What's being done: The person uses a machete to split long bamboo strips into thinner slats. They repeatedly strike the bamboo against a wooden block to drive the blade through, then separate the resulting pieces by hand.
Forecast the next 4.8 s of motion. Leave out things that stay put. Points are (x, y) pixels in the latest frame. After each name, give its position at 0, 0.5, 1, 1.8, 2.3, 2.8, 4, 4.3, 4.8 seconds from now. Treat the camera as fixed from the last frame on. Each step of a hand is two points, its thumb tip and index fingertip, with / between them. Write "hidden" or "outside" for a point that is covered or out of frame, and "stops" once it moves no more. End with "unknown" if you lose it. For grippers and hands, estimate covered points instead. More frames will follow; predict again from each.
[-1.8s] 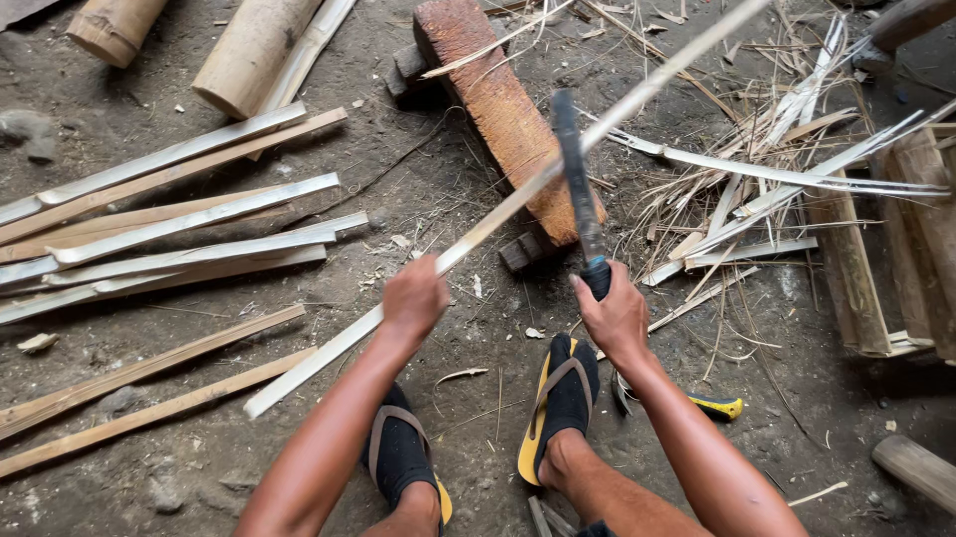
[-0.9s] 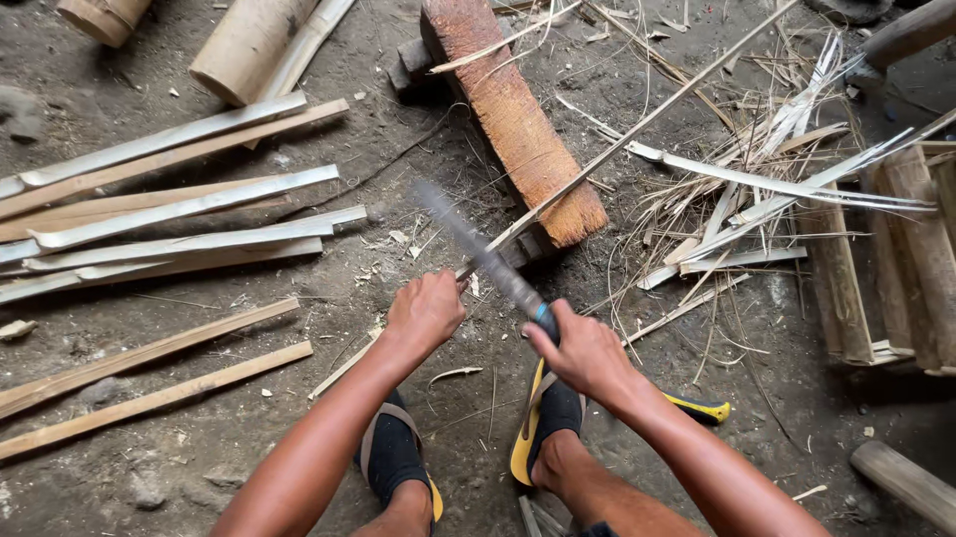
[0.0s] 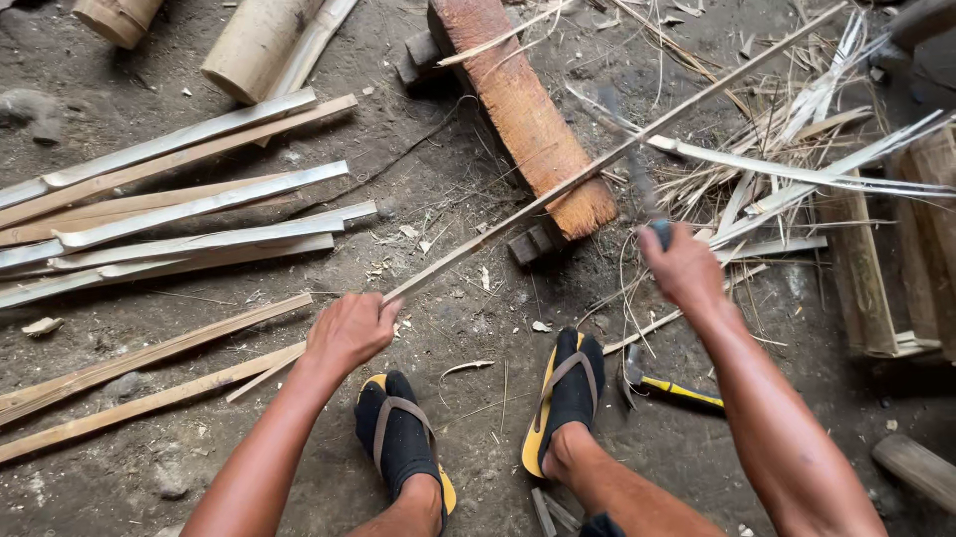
machete with dark handle: (639, 176) (608, 169) (614, 183) (566, 195) (616, 190) (660, 169) (509, 255) (647, 177) (496, 269)
long thin bamboo slat: (538, 203) (521, 202) (530, 214) (546, 202) (536, 215) (516, 214) (532, 192) (582, 221) (536, 213)
left hand: (399, 297)/(376, 325) (363, 308)/(355, 324) (377, 304)/(359, 332) (421, 295)/(405, 309) (373, 316)/(350, 329) (327, 328)/(305, 331) (367, 316)/(362, 315) (376, 332)/(375, 330) (460, 286)/(448, 302)
right hand: (631, 233)/(654, 251) (625, 232)/(657, 237) (628, 236)/(652, 248) (584, 264)/(615, 270) (632, 252)/(657, 261) (663, 231)/(697, 236) (576, 302)/(604, 285) (666, 237)/(693, 246) (550, 311)/(579, 307)

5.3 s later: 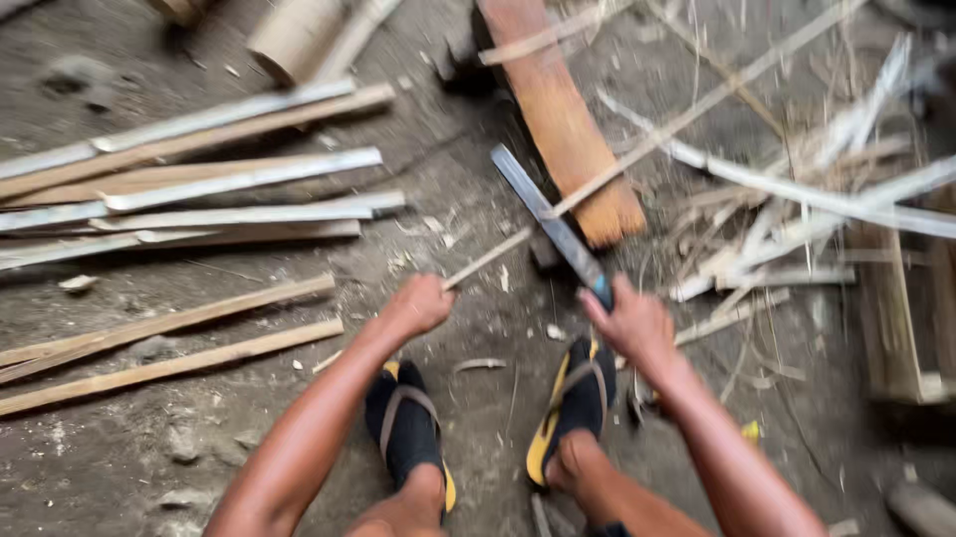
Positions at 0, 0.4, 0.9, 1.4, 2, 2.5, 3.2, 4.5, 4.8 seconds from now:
machete with dark handle: (556, 228) (678, 153) (586, 190) (685, 160) (657, 159) (615, 181) (589, 203) (767, 171) (523, 263)
long thin bamboo slat: (575, 198) (568, 186) (503, 211) (500, 221) (501, 206) (505, 210) (411, 274) (363, 292) (409, 284)
left hand: (452, 283)/(438, 294) (388, 303)/(375, 306) (392, 283)/(378, 288) (362, 287)/(348, 302) (364, 288)/(347, 295) (365, 294)/(345, 276) (476, 239)/(464, 252) (357, 300)/(344, 305) (464, 263)/(453, 277)
right hand: (570, 295)/(602, 294) (673, 224)/(695, 241) (618, 253)/(648, 256) (680, 216)/(705, 235) (659, 227)/(680, 242) (638, 255)/(672, 256) (601, 291)/(634, 294) (756, 229)/(785, 254) (575, 310)/(609, 301)

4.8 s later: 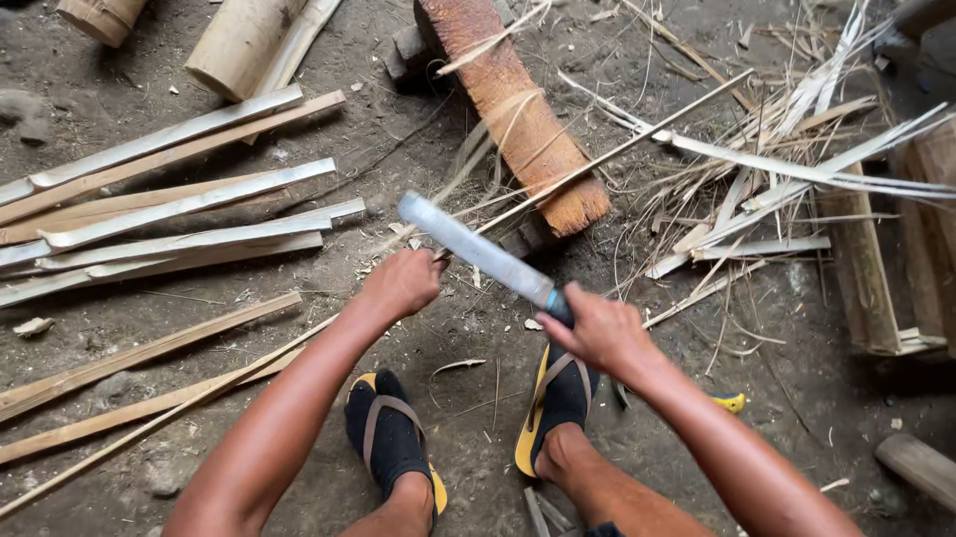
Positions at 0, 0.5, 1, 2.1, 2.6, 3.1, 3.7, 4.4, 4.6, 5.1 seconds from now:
machete with dark handle: (493, 261) (631, 175) (784, 150) (502, 226) (528, 208) (593, 181) (471, 262) (464, 276) (613, 159) (648, 133)
long thin bamboo slat: (381, 291) (362, 301) (321, 317) (352, 308) (349, 291) (369, 281) (379, 301) (377, 305) (360, 303) (332, 305)
left hand: (435, 265)/(425, 280) (371, 290)/(359, 303) (324, 324)/(309, 325) (400, 286)/(384, 307) (371, 278)/(352, 305) (386, 279)/(378, 287) (413, 276)/(400, 289) (400, 282)/(391, 291) (368, 304)/(349, 312) (332, 320)/(319, 329)
right hand: (548, 304)/(581, 292) (626, 237)/(659, 243) (763, 196)/(777, 232) (537, 290)/(569, 282) (568, 280)/(596, 272) (611, 251)/(641, 255) (533, 311)/(564, 301) (533, 319)/(563, 298) (614, 227)/(645, 230) (659, 199)/(690, 212)

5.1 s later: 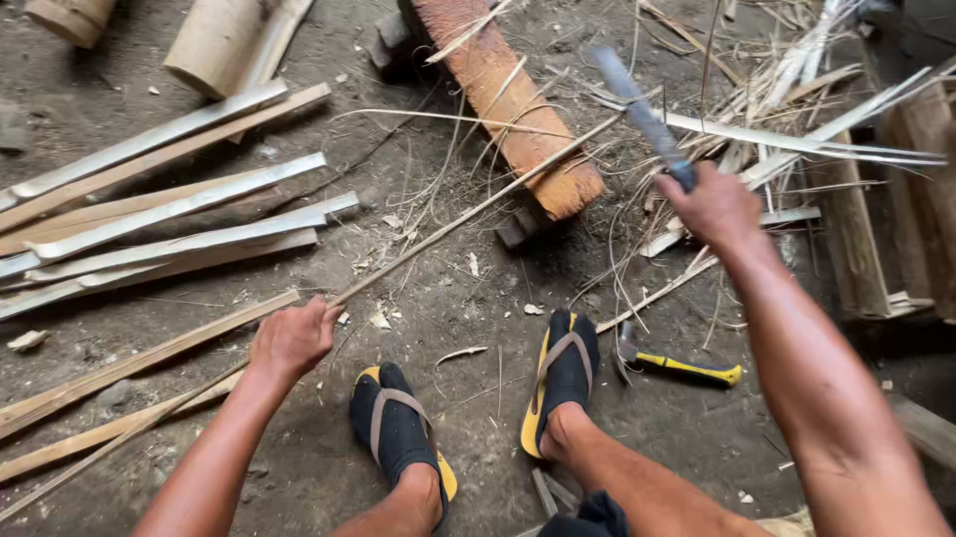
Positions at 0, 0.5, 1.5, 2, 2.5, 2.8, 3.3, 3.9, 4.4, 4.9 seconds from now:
machete with dark handle: (647, 122) (699, 125) (733, 141) (627, 245) (730, 193) (542, 342) (483, 353) (460, 327) (452, 306) (499, 254)
long thin bamboo slat: (336, 303) (322, 328) (339, 308) (372, 286) outside (317, 134) outside (6, 449) outside outside
left hand: (337, 318)/(324, 327) (318, 337)/(306, 353) (342, 314)/(325, 334) (369, 303)/(362, 299) outside (382, 127)/(409, 179) (24, 259)/(215, 348) (204, 364)/(297, 393) (22, 362)/(194, 403) outside/(122, 354)
right hand: (659, 188)/(691, 200) (691, 188)/(717, 204) (720, 189)/(744, 220) (625, 299)/(631, 299) (738, 316)/(722, 287) (531, 417)/(542, 390) (493, 436)/(512, 390) (471, 437)/(493, 394) (452, 406)/(466, 364) (506, 315)/(522, 294)

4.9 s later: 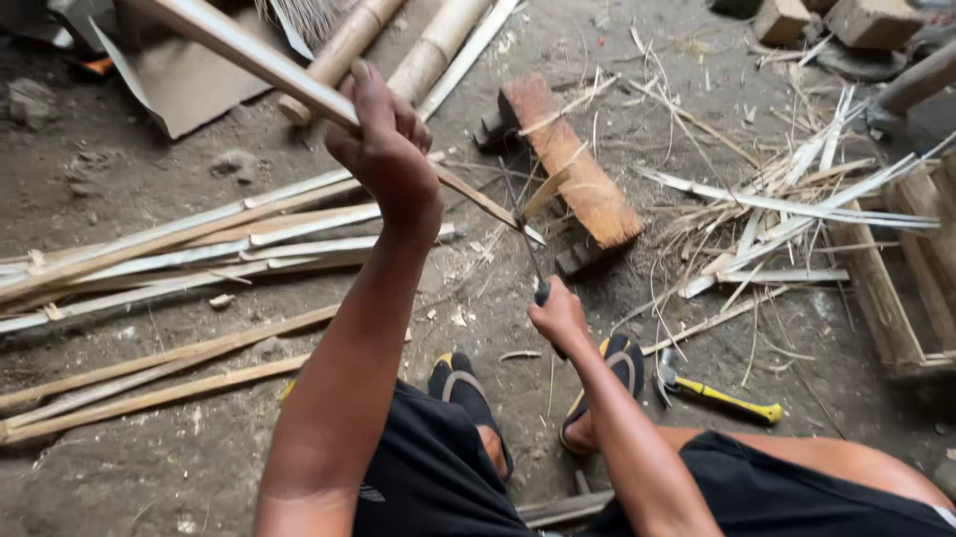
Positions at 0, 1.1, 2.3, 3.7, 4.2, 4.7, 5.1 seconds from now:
machete with dark handle: (532, 257) (584, 251) (541, 233) (578, 232) (609, 263) (614, 263) (563, 194)
long thin bamboo slat: (344, 113) (314, 77) (358, 121) (400, 115) (335, 102) (388, 46) (484, 57)
left hand: (351, 67)/(386, 123) (326, 35)/(373, 84) (391, 82)/(425, 141) (448, 89)/(449, 153) (343, 66)/(378, 121) (396, 42)/(421, 67) (520, 83)/(528, 99)
right hand: (536, 303)/(549, 290) (582, 297)/(593, 288) (533, 302)/(554, 280) (572, 317)/(590, 302) (596, 306)/(608, 298) (601, 316)/(611, 319) (572, 296)/(590, 304)

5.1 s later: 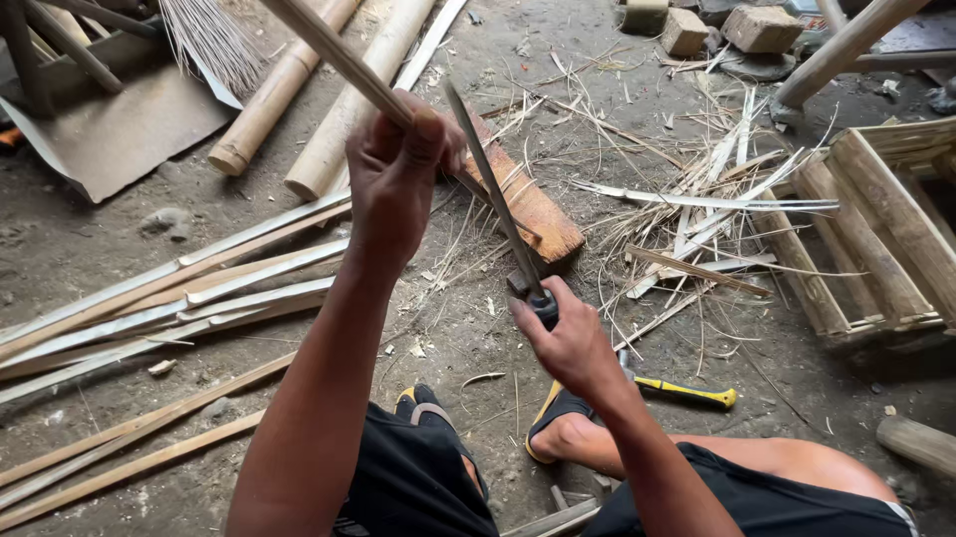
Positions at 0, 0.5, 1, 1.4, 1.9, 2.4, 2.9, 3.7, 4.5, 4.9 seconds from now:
machete with dark handle: (503, 216) (506, 222) (552, 259) (563, 275) (497, 219) (540, 249) (559, 272) (323, 371) (315, 338) (340, 316)
long thin bamboo slat: (388, 104) (368, 111) (329, 104) (338, 117) (357, 112) (295, 111) (324, 140) (90, 425) outside outside
wide pale bamboo strip: (179, 306) (179, 306) (179, 306) (179, 306) (179, 306) (179, 306) (179, 306) (179, 306) (179, 306) (110, 308)
left hand: (425, 126)/(439, 138) (392, 121)/(409, 141) (347, 98)/(362, 129) (355, 97)/(375, 123) (377, 92)/(400, 122) (286, 76)/(320, 113) (336, 117)/(354, 127) (141, 403)/(138, 403) (244, 344)/(235, 319) (225, 280)/(224, 275)
right hand: (524, 313)/(544, 319) (520, 304)/(534, 300) (550, 300)/(566, 299) (568, 313)/(581, 314) (504, 300)/(519, 295) (550, 295)/(563, 297) (560, 305)/(572, 312) (352, 410)/(372, 394) (326, 369)/(347, 365) (349, 360)/(370, 362)

